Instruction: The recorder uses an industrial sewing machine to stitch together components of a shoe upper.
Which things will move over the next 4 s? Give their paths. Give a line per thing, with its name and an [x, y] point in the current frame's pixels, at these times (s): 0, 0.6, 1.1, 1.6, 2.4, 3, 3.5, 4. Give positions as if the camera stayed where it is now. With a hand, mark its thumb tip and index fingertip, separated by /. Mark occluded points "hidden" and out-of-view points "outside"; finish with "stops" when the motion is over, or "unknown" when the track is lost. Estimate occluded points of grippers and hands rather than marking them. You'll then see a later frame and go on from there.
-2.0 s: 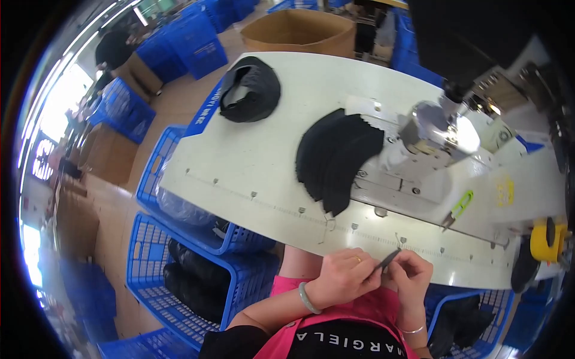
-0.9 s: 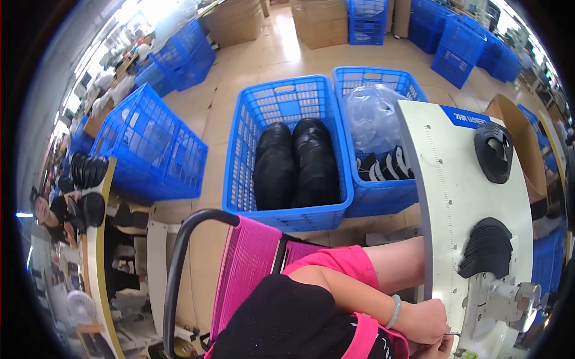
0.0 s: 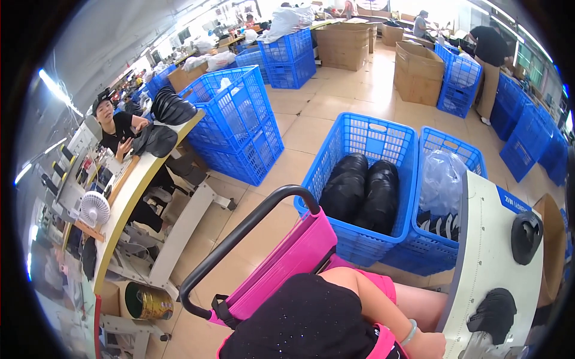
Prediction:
left hand: outside outside outside outside outside outside outside [410, 233]/[412, 233]
right hand: outside outside outside outside/[425, 356] outside/[423, 355] outside/[426, 357] outside/[433, 358] outside

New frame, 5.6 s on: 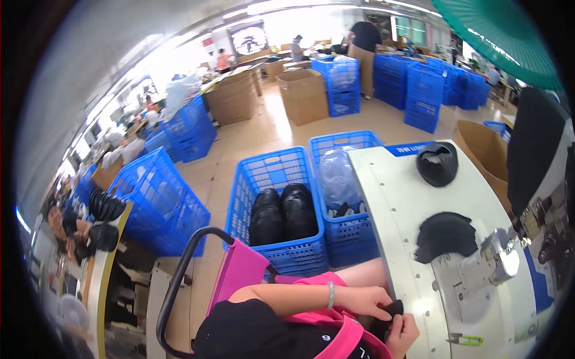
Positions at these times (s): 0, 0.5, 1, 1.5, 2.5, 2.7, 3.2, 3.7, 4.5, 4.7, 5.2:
curved black shoe piece with gray backing: [392, 313] [377, 328] [375, 322] [376, 311] [370, 318] [372, 307] [375, 311] [367, 312] [364, 317] [369, 316] [373, 268]
left hand: [386, 319]/[386, 317] [373, 329]/[374, 325] [371, 323]/[369, 316] [372, 314]/[371, 309] [373, 313]/[372, 308] [386, 298]/[381, 302] [375, 311]/[374, 308] [383, 298]/[377, 304] [377, 307]/[377, 310] [378, 308]/[378, 311] [394, 273]/[387, 272]
right hand: [402, 317]/[396, 323] [381, 332]/[382, 335] [370, 325]/[374, 330] [373, 321]/[376, 323] [374, 325]/[375, 329] [383, 327]/[383, 329] [374, 317]/[376, 321] [398, 357]/outside [382, 322]/[387, 324] stops

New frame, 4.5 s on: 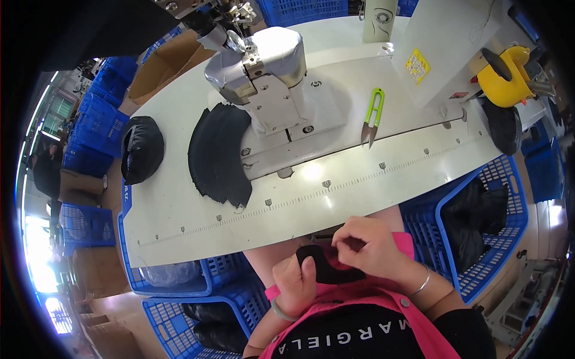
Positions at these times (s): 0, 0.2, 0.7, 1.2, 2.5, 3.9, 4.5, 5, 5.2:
curved black shoe piece with gray backing: [326, 272] [324, 268] [256, 277] [291, 269] [324, 246] [316, 254] [309, 256] [313, 253] [312, 251]
left hand: [311, 257]/[316, 254] [314, 255]/[317, 253] [262, 245]/[261, 254] [265, 235]/[277, 244] [322, 241]/[317, 246] [314, 252]/[313, 248] [306, 250]/[305, 238] [309, 249]/[309, 240] [311, 246]/[309, 237]
right hand: [333, 250]/[336, 243] [333, 252]/[332, 249] [334, 249]/[334, 246] [299, 260]/[300, 249] [334, 234]/[334, 232] [325, 244]/[329, 238] [323, 245]/[321, 239] stops

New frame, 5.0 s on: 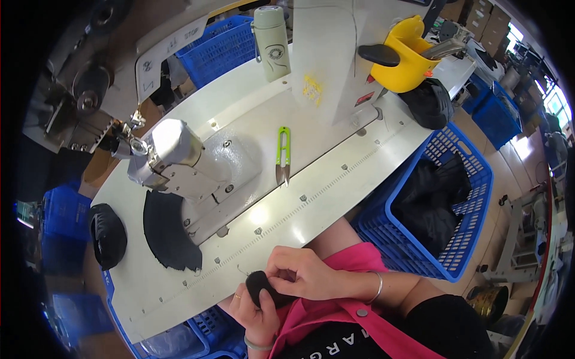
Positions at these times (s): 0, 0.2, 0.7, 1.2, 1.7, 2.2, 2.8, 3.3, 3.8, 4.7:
curved black shoe piece with gray backing: [267, 293] [266, 291] [270, 293] [270, 295] [258, 304] [261, 296] [244, 297] [214, 311] [235, 308] [258, 314]
left hand: [263, 290]/[261, 282] [263, 288]/[260, 280] [265, 289]/[263, 285] [273, 293]/[270, 291] [252, 297]/[246, 289] [262, 296]/[257, 293] [236, 293]/[231, 284] [218, 294]/[218, 302] [228, 283]/[243, 301] [281, 280]/[285, 290]
right hand: [270, 283]/[270, 278] [270, 282]/[272, 277] [275, 287]/[279, 282] [274, 289]/[279, 286] [275, 284]/[278, 281] [268, 290]/[265, 286] [287, 268]/[286, 267] [292, 283]/[292, 275] [250, 297]/[238, 292] [255, 298]/[254, 291]

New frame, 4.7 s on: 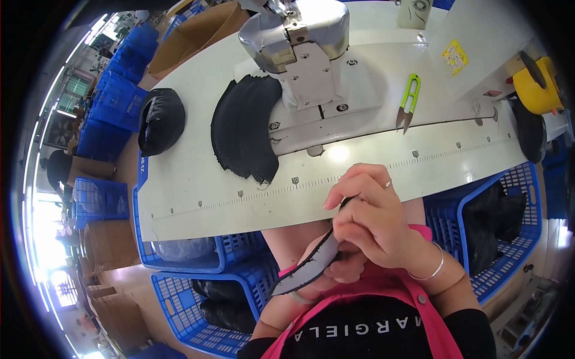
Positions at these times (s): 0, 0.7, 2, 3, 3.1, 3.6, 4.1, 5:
curved black shoe piece with gray backing: [319, 258] [320, 267] [304, 258] [338, 208] [328, 205] [263, 215] [244, 202] [274, 223]
left hand: [357, 229]/[355, 242] [354, 238]/[350, 249] [329, 214]/[340, 246] [270, 257]/[279, 250] [275, 248]/[283, 241] [273, 219]/[275, 204] [261, 202]/[243, 187] [294, 219]/[253, 200]
right hand: [332, 240]/[336, 231] [326, 254]/[329, 250] [311, 250]/[316, 236] [307, 269]/[308, 260] [312, 277]/[317, 273] [330, 232]/[335, 229] [346, 227]/[346, 229] [350, 237]/[350, 206]

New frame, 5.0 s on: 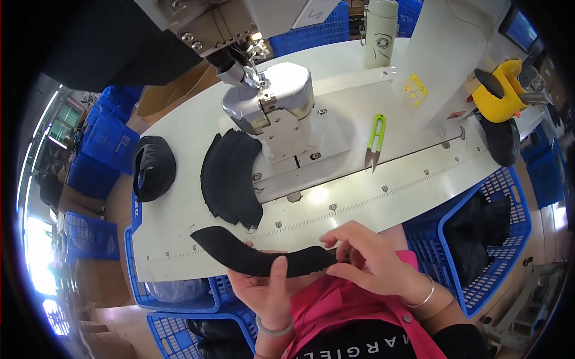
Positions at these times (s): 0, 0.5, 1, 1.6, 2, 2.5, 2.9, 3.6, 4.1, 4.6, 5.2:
curved black shoe piece with gray backing: [262, 263] [279, 260] [291, 260] [290, 257] [295, 256] [276, 255] [302, 259] [307, 266] [311, 266] [318, 262] [321, 259]
left hand: [280, 259]/[243, 244] [295, 258]/[265, 237] [305, 262]/[280, 240] [307, 258]/[284, 238] [310, 260]/[289, 241] [289, 254]/[267, 231] [293, 260]/[292, 233] [297, 263]/[294, 237] [303, 264]/[298, 237] [309, 267]/[297, 242] [310, 265]/[305, 241]
right hand: [330, 269]/[326, 243] [351, 230]/[349, 232] [328, 267]/[324, 258] [333, 263]/[328, 256] [330, 267]/[335, 265] [465, 181]/[462, 182] [326, 269]/[331, 245] [338, 241]/[340, 236] [346, 233]/[347, 235] [333, 257]/[332, 255] [332, 253]/[334, 252]

